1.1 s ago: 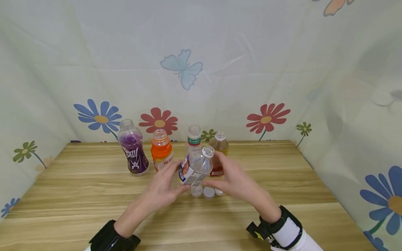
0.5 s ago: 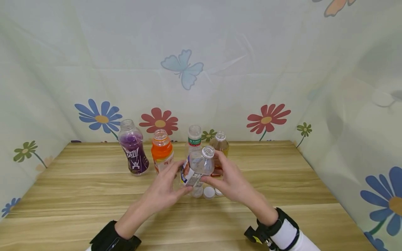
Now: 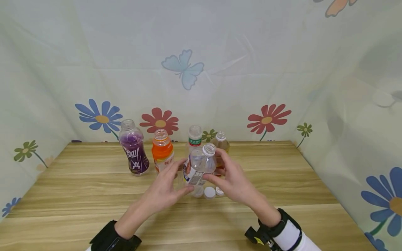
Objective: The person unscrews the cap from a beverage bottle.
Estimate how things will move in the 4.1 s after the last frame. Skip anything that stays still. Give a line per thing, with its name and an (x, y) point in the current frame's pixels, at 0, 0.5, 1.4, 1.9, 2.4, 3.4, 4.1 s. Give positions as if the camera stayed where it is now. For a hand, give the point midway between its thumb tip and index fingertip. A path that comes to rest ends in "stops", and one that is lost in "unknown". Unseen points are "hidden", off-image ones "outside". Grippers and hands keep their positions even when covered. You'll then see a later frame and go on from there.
clear plastic bottle with a printed label: (200, 165) (210, 162) (236, 155) (244, 152) (243, 151) (240, 150) (240, 150)
right hand: (208, 161) (217, 157) (242, 148) (250, 143) (250, 143) (246, 143) unknown

